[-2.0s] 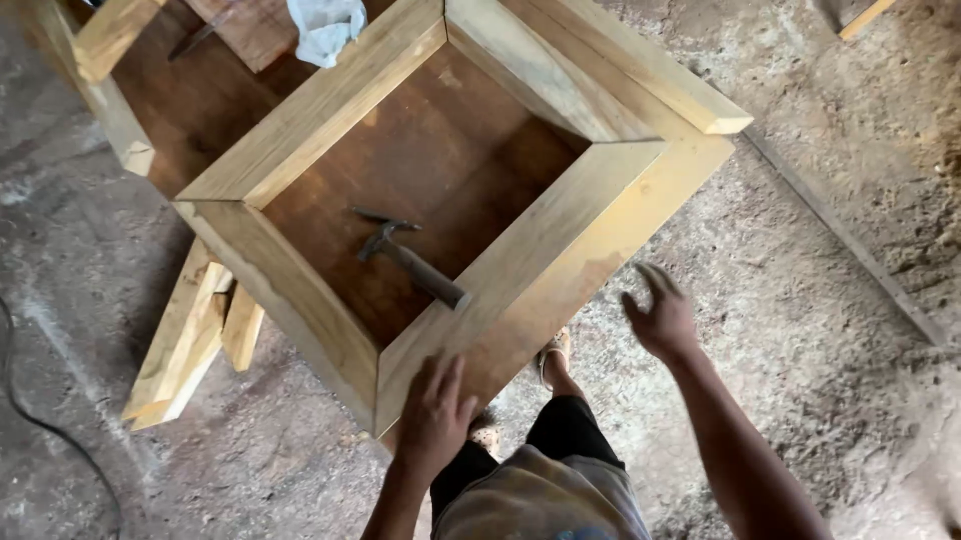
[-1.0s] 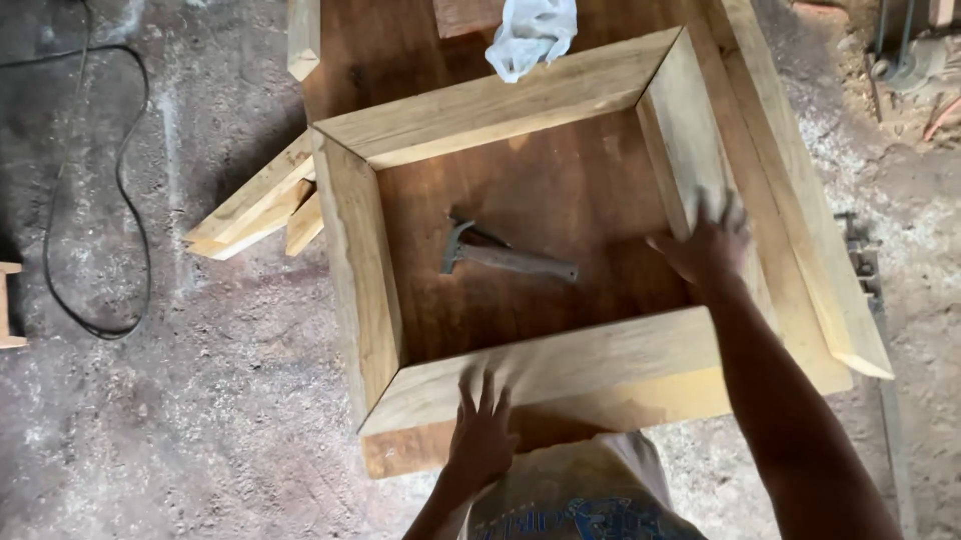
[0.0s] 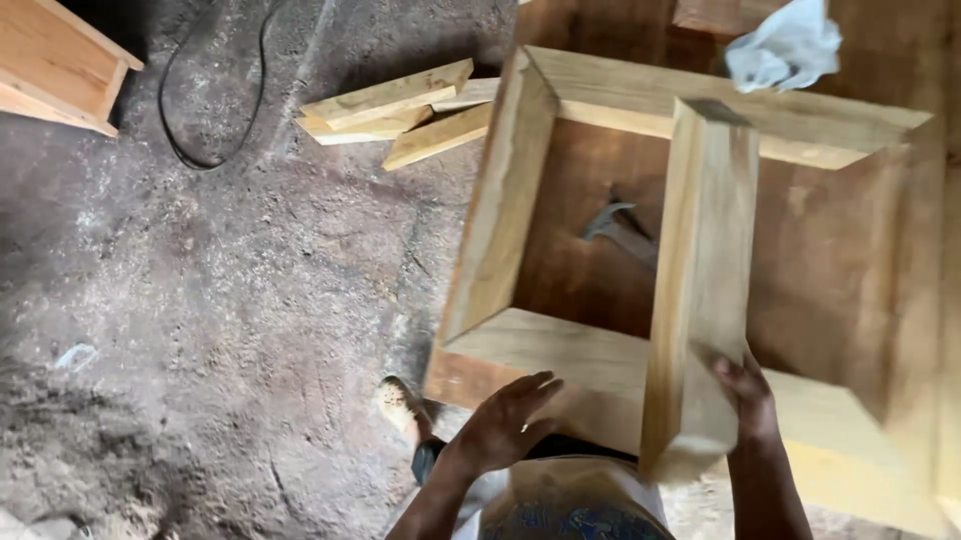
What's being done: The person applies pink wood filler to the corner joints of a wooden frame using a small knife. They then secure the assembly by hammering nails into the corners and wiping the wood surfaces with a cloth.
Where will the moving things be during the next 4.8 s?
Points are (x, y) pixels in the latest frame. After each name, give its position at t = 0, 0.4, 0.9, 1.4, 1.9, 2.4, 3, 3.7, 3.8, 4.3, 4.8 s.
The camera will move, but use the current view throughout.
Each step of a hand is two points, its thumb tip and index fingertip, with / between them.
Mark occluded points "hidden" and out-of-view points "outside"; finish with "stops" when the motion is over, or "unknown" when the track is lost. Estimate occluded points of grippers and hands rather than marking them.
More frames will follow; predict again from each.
short mitered wooden beam: (703, 285) (556, 213) (590, 221) (586, 161) (623, 118) stops
small knife: outside outside outside outside outside outside outside (776, 17) (784, 4) outside (754, 34)
square wooden mixing board with pink filler: (721, 13) (721, 13) (721, 13) (721, 13) (721, 13) outside outside outside outside outside outside
white plastic bag: (784, 48) (784, 48) (784, 48) (784, 48) (784, 48) (784, 48) outside outside outside stops
left hand: (548, 424)/(552, 381) (222, 437)/(227, 402) (300, 182)/(320, 156) outside outside outside outside outside outside outside outside
right hand: (723, 364)/(715, 332) (558, 257)/(570, 225) (571, 260)/(596, 244) (590, 139)/(629, 138) outside outside outside outside outside outside (748, 27)/(755, 30)

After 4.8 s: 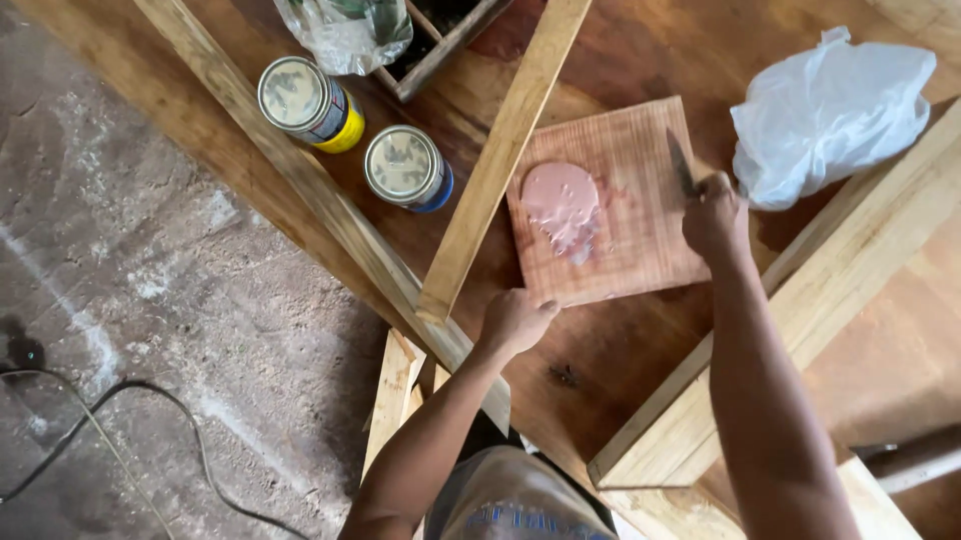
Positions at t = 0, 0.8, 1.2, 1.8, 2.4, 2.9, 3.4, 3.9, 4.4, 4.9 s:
small knife: (685, 172) (629, 310) (616, 302) (619, 309) (631, 349) (624, 367) (631, 381) (628, 396) (624, 373) outside
square wooden mixing board with pink filler: (608, 202) (605, 243) (603, 244) (606, 249) (603, 259) stops
left hand: (556, 304)/(537, 310) (573, 396)/(555, 340) (565, 397)/(553, 337) (564, 405)/(558, 342) (588, 360)/(602, 328) (579, 335)/(587, 340) (592, 365)/(597, 356) (574, 362)/(590, 363) (563, 373)/(551, 367) (574, 457)/(577, 437)
right hand: (696, 196)/(703, 188) (629, 314)/(615, 300) (614, 298)/(597, 287) (613, 316)/(603, 302) (630, 347)/(612, 360) (623, 360)/(601, 368) (626, 370)/(607, 373) (625, 379)/(592, 373) (640, 369)/(623, 360) (723, 486)/(730, 470)

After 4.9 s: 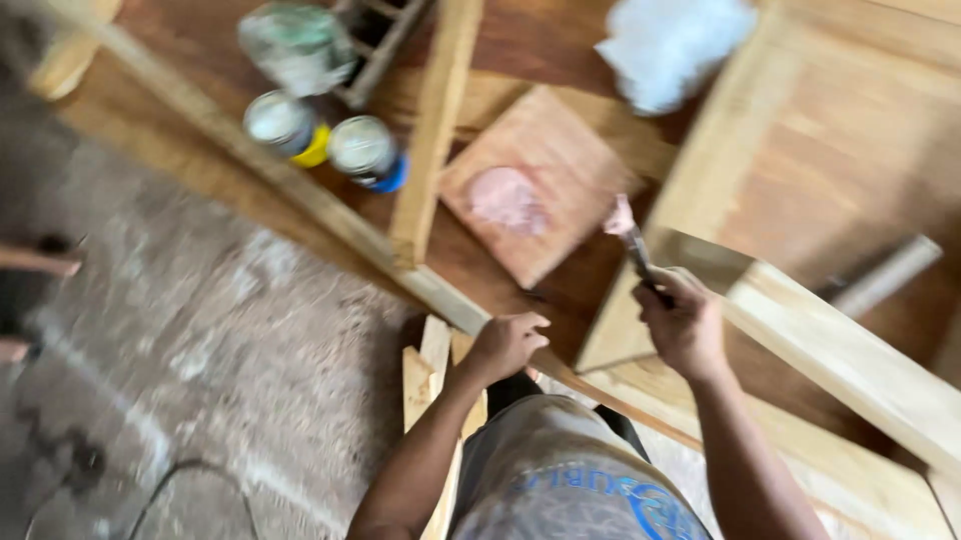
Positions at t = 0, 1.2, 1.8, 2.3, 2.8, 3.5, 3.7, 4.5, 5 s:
short mitered wooden beam: (848, 353) outside outside outside outside outside outside outside outside
small knife: (637, 252) outside outside outside outside outside outside outside outside
left hand: (542, 338)/(544, 323) (867, 482)/outside (921, 524)/outside (915, 519)/outside (923, 512)/outside (912, 512)/outside (908, 507)/outside (905, 516)/outside (915, 515)/outside
right hand: (642, 291)/(644, 277) outside outside outside outside outside outside outside outside

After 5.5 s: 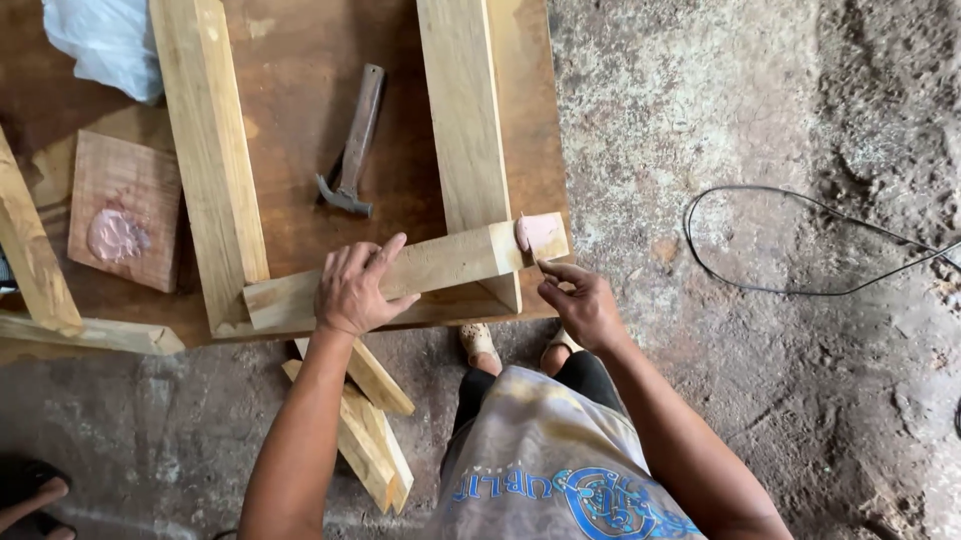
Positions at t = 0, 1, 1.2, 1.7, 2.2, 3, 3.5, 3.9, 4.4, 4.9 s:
small knife: (538, 264) (533, 299) (571, 263) (541, 294) (586, 238) (591, 224) (582, 231) (581, 279) (553, 275) (563, 284)
right hand: (541, 284)/(543, 259) (550, 320)/(545, 288) (576, 290)/(576, 267) (556, 316)/(547, 290) (592, 258)/(591, 235) (601, 248)/(595, 228) (602, 256)/(589, 238) (607, 295)/(593, 277) (563, 301)/(559, 277) (572, 304)/(563, 279)

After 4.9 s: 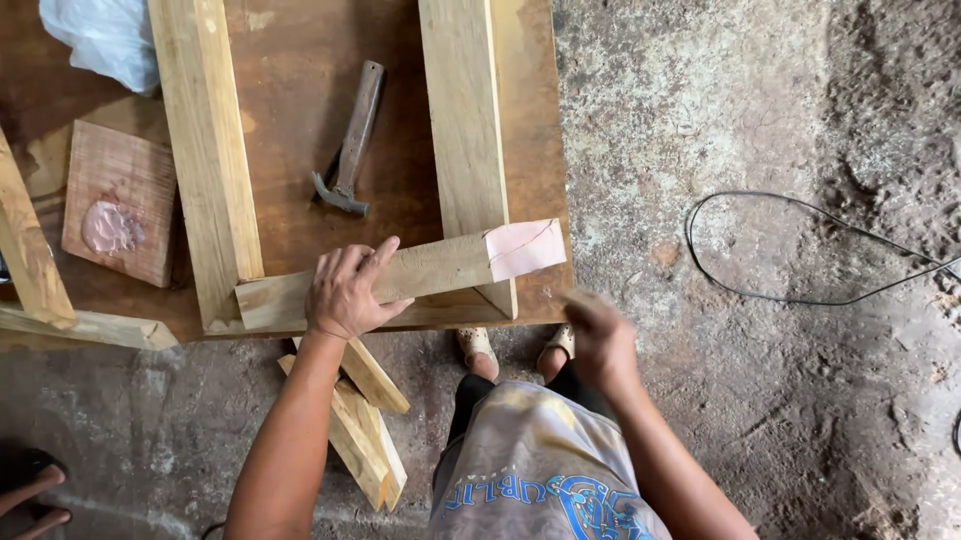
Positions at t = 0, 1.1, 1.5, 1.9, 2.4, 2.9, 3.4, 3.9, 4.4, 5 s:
small knife: (559, 297) (518, 280) (574, 259) (587, 252) (596, 248) (585, 283) (579, 294) (522, 304) (581, 302) (563, 291)
right hand: (567, 318)/(559, 291) (531, 299)/(522, 272) (585, 279)/(579, 267) (591, 268)/(590, 251) (606, 264)/(601, 247) (601, 295)/(592, 284) (587, 307)/(583, 293) (549, 334)/(541, 307) (584, 314)/(584, 298) (572, 319)/(567, 297)

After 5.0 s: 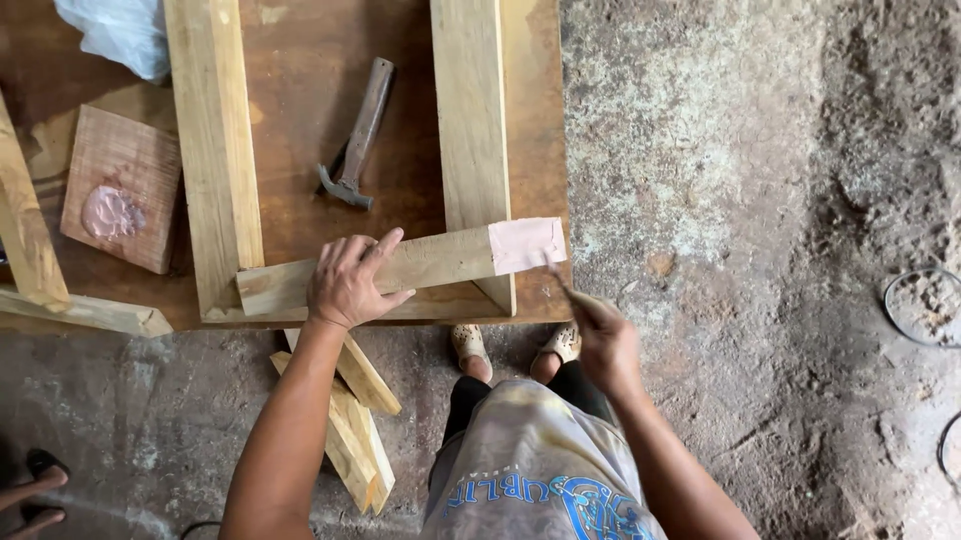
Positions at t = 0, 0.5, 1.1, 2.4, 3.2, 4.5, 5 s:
short mitered wooden beam: (402, 266) (400, 270) (392, 268) (231, 291) hidden (273, 259) (285, 252)
small knife: (565, 285) (635, 299) (537, 267) (130, 205) (152, 167) (612, 434) (437, 399)
square wooden mixing board with pink filler: (120, 187) (120, 187) (120, 187) (86, 192) (74, 203) (68, 233) (68, 233)
left hand: (406, 290)/(398, 228) (410, 291)/(396, 232) (408, 297)/(396, 244) (189, 263)/(157, 249) (185, 272)/(167, 255) (276, 276)/(210, 214) (244, 225)/(194, 196)
right hand: (573, 313)/(568, 291) (636, 318)/(636, 308) (537, 296)/(534, 288) (131, 203)/(132, 206) (162, 169)/(163, 168) (601, 451)/(605, 441) (436, 421)/(437, 409)

